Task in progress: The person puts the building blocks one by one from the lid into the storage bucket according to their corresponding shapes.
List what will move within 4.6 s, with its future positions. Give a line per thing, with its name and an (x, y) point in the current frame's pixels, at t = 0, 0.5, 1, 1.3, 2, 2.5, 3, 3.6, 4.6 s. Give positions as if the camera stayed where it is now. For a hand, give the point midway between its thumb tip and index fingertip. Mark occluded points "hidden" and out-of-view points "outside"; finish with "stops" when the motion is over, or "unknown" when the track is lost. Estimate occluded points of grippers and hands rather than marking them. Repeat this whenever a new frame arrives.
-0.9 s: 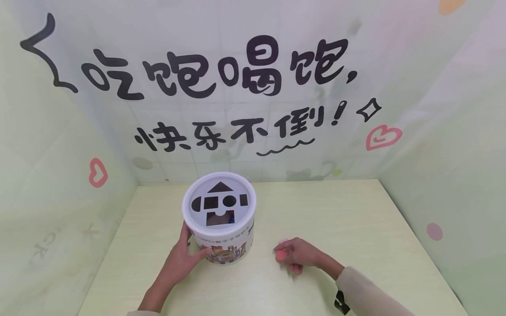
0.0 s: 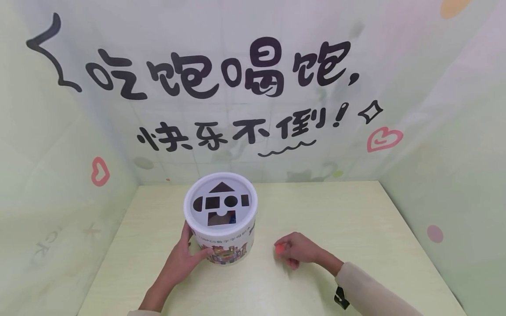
red cylinder block: (280, 249) (275, 232) (270, 215) (266, 212) (265, 195) (260, 189) (245, 192) (232, 194) (230, 197)
right hand: (270, 250) (264, 232) (257, 218) (254, 214) (252, 198) (248, 192) (233, 196) (221, 198) (219, 200)

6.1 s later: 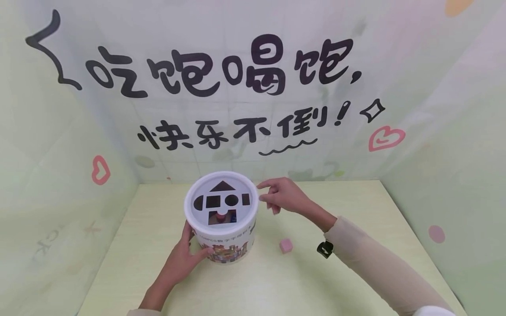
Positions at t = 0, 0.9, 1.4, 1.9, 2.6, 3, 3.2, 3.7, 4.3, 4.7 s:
pink cube block: (285, 246) (285, 246) (285, 246) (285, 245) (285, 246) (286, 246) (286, 245) (282, 231) (278, 209) (270, 196)
right hand: (251, 194) (266, 221) (273, 234) (275, 244) (276, 248) (277, 249) (277, 247) (273, 233) (268, 212) (259, 200)

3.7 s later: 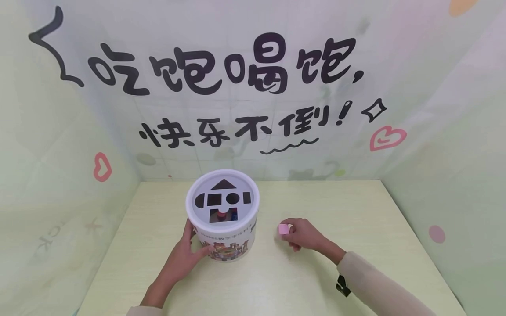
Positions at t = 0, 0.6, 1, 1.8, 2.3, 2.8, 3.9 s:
pink cube block: (283, 230) (279, 208) (272, 195) (258, 187) (243, 190) (229, 193) (215, 215)
right hand: (273, 232) (269, 211) (260, 199) (245, 192) (231, 196) (219, 200) (205, 199)

